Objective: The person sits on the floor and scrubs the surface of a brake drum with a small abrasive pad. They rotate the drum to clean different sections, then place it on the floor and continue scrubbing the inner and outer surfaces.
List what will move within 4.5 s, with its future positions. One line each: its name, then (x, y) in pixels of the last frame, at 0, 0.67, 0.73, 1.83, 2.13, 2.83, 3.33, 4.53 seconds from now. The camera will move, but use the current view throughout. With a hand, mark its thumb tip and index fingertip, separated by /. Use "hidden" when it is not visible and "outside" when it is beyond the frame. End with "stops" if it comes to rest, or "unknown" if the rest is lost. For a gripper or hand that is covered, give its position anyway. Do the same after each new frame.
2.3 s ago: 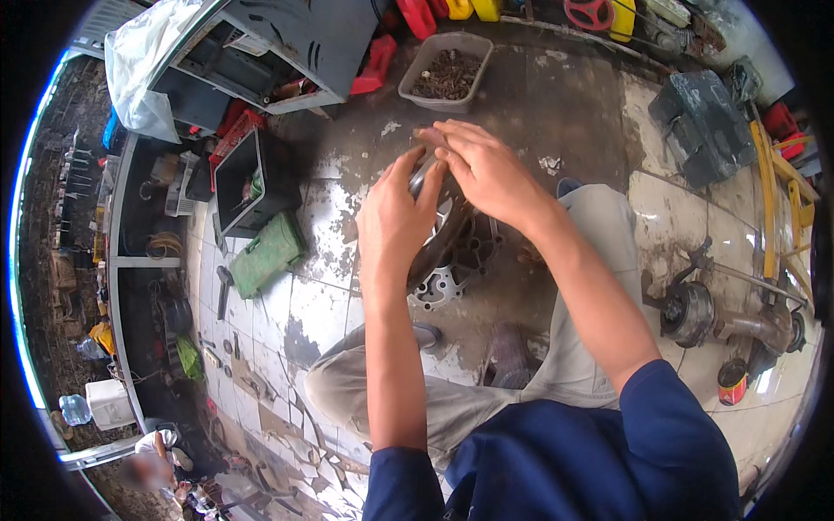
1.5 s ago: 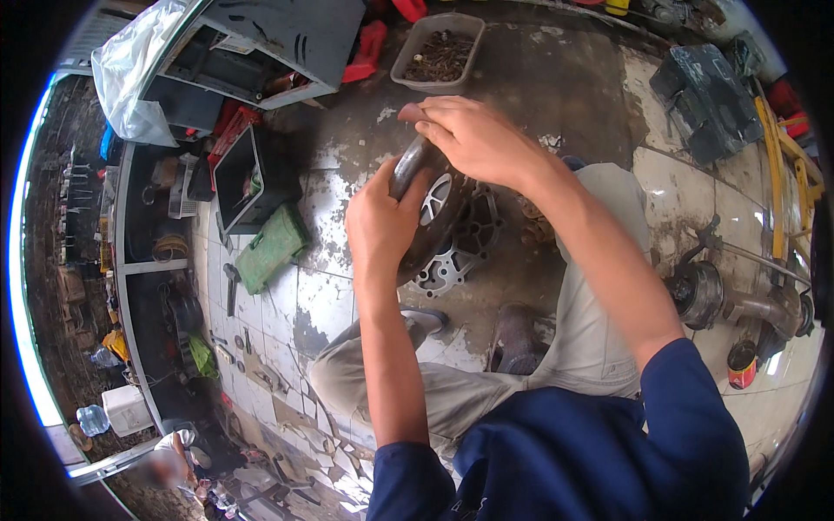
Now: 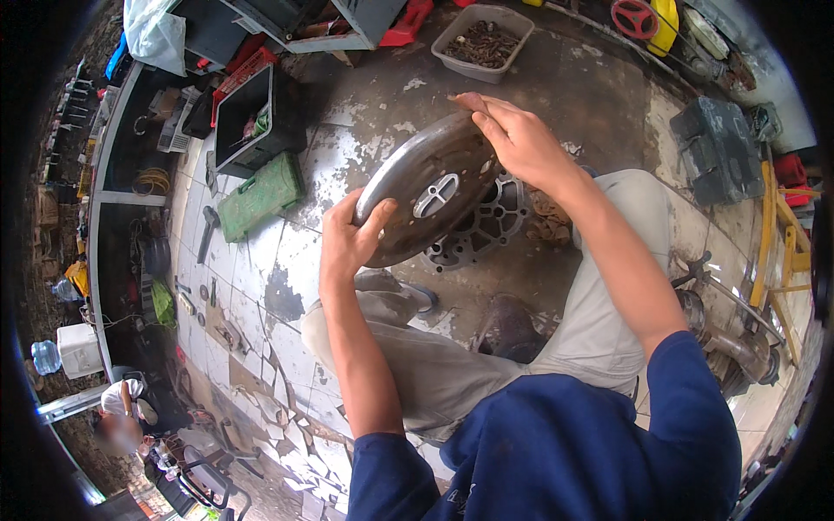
small reddish abrasive pad: (465, 100) (458, 121) (454, 125) (452, 118) (455, 121) (468, 109) stops
left hand: (393, 204)/(379, 199) (368, 201)/(377, 206) (365, 199)/(376, 208) (361, 192)/(381, 186) (360, 191)/(381, 185) (364, 196)/(372, 182) (362, 197)/(368, 181) (359, 205)/(364, 190)
right hand: (473, 117)/(462, 102) (476, 129)/(467, 121) (474, 133)/(464, 122) (477, 119)/(463, 112) stops

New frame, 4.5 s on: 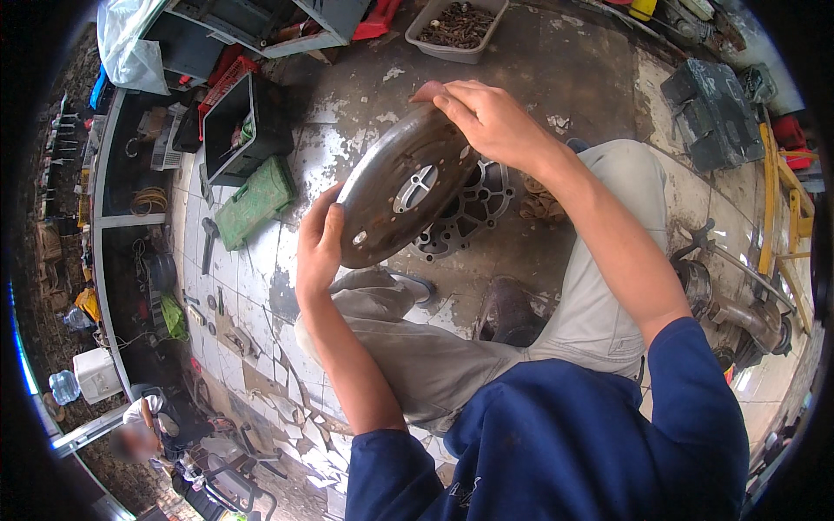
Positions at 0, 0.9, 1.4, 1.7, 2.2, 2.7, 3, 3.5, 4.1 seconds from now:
small reddish abrasive pad: (426, 92) (411, 105) (423, 98) (427, 97) (431, 90) (429, 92) (425, 91) (428, 89) (439, 87)
left hand: (335, 203)/(341, 187) (342, 201)/(352, 178) (336, 202)/(348, 182) (331, 202)/(345, 181) (322, 199)/(337, 182) (321, 201)/(340, 194) (320, 198)/(341, 196) stops
right hand: (439, 99)/(431, 97) (427, 111)/(419, 104) (433, 107)/(427, 103) (438, 100)/(427, 96) (438, 98)/(428, 98) (437, 98)/(426, 98) (430, 102)/(423, 98) (432, 97)/(425, 94) (442, 91)/(430, 92)

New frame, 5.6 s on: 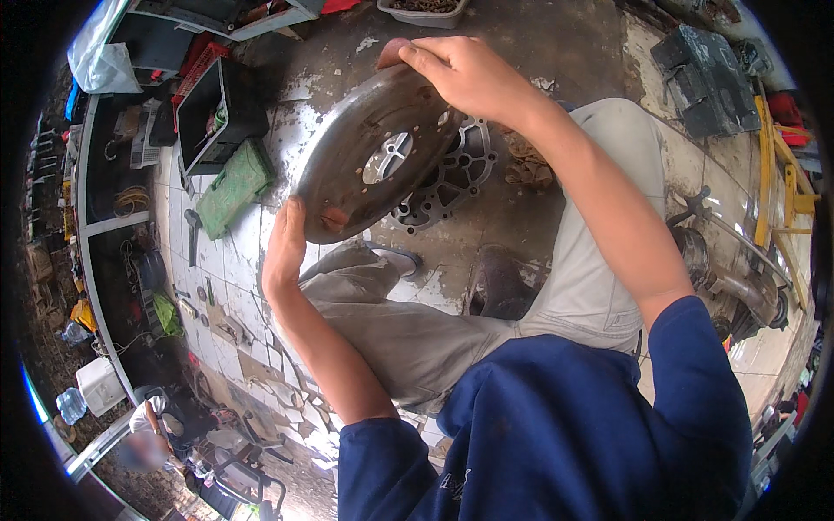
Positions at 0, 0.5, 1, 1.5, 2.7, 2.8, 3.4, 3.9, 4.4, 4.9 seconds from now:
small reddish abrasive pad: (391, 53) (393, 57) (384, 70) (387, 69) (403, 69) (403, 69) (395, 68) (398, 63) (396, 63) (406, 64)
left hand: (289, 192)/(324, 205) (288, 194)/(323, 212) (296, 199)/(301, 173) (293, 196)/(318, 210) (296, 207)/(316, 216) (297, 208)/(315, 215) (325, 212)/(320, 198) (320, 221)/(291, 173) (305, 210)/(296, 183) (315, 208)/(294, 172)
right hand: (399, 54)/(390, 62) (400, 61)/(389, 62) (397, 69)/(387, 70) (395, 69)/(386, 73) (404, 76)/(401, 74) (407, 76)/(405, 73) (403, 72)/(397, 72) (407, 63)/(401, 70) (401, 63)/(405, 72) (417, 66)/(412, 66)

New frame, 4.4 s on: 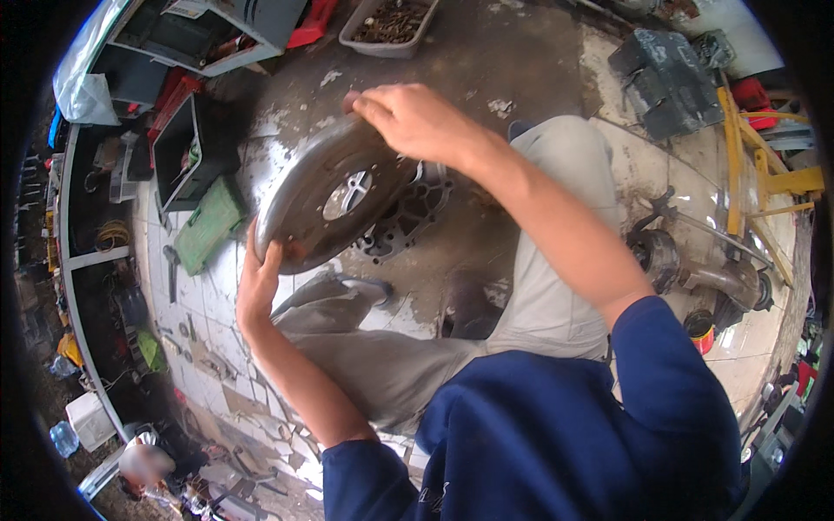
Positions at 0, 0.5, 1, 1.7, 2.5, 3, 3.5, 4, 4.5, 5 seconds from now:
small reddish abrasive pad: (351, 100) (360, 100) (367, 109) (362, 108) (335, 106) (337, 109) (342, 104) (348, 104) (355, 99) (353, 99)
left hand: (276, 243)/(267, 217) (285, 241)/(264, 206) (309, 251)/(308, 245) (309, 245)/(308, 226) (255, 209)/(292, 189) (251, 196)/(287, 191) (247, 197)/(283, 194) (254, 196)/(291, 191) (247, 206)/(286, 203) (244, 208)/(290, 204)
right hand: (354, 101)/(361, 108) (369, 103)/(367, 102) (379, 112)/(373, 109) (376, 116)/(369, 112) (348, 113)/(343, 107) (347, 115)/(345, 111) (351, 114)/(347, 106) (356, 104)/(355, 104) stops

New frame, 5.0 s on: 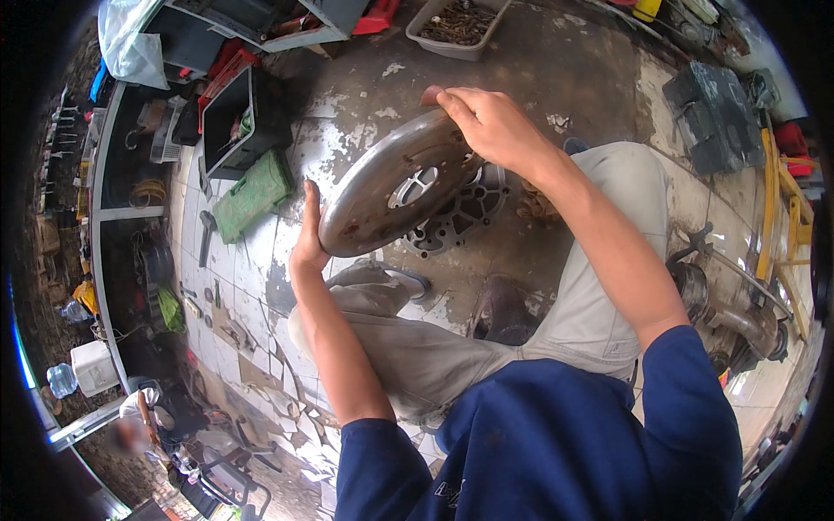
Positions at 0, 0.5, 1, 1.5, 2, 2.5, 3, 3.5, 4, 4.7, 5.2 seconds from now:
small reddish abrasive pad: (431, 95) (420, 97) (420, 99) (435, 94) (415, 106) (425, 109) (426, 105) (439, 96) (454, 93) (454, 97) (446, 93)
left hand: (303, 184)/(346, 187) (302, 179)/(346, 184) (309, 199)/(332, 192) (311, 199)/(335, 192) (317, 197)/(343, 187) (323, 197)/(353, 182) (321, 194)/(348, 183) (329, 193)/(352, 175) (329, 185)/(354, 168) (316, 178)/(356, 168) (315, 174)/(353, 164)
right hand: (441, 97)/(437, 99) (431, 100)/(427, 102) (431, 101)/(427, 106) (437, 102)/(432, 100) (440, 106)/(427, 104) (451, 107)/(432, 105) (444, 110)/(428, 104) (453, 102)/(444, 100) (463, 92)/(457, 99) (462, 94)/(455, 102) (460, 89)/(445, 97)

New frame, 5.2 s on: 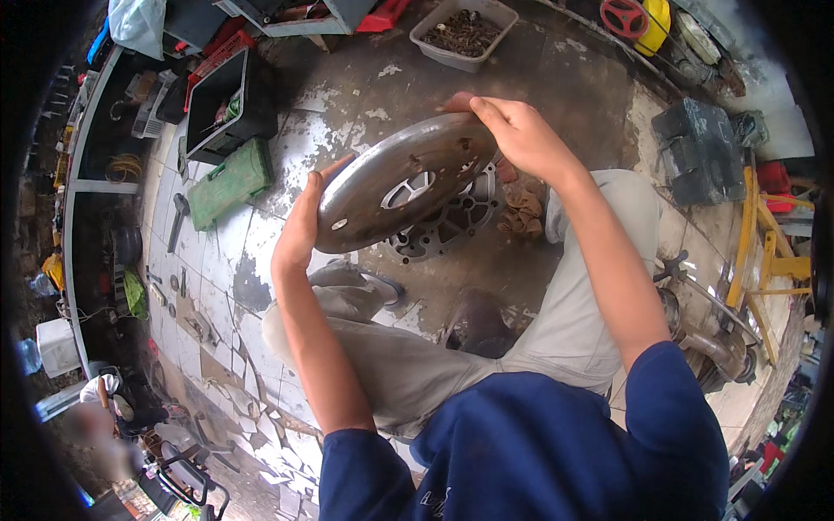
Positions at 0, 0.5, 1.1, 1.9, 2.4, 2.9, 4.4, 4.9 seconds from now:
left hand: (310, 166)/(348, 162) (310, 169)/(347, 165) (301, 172)/(336, 166) (296, 170)/(323, 160) (297, 171)/(325, 162) (300, 174)/(332, 165) (348, 211)/(335, 169) (350, 222)/(339, 220)
right hand: (474, 99)/(454, 105) (481, 102)/(463, 110) (474, 105)/(459, 117) (473, 103)/(449, 110) (468, 106)/(441, 112) (478, 110)/(458, 118) (467, 113)/(454, 118) (456, 94)/(442, 99)

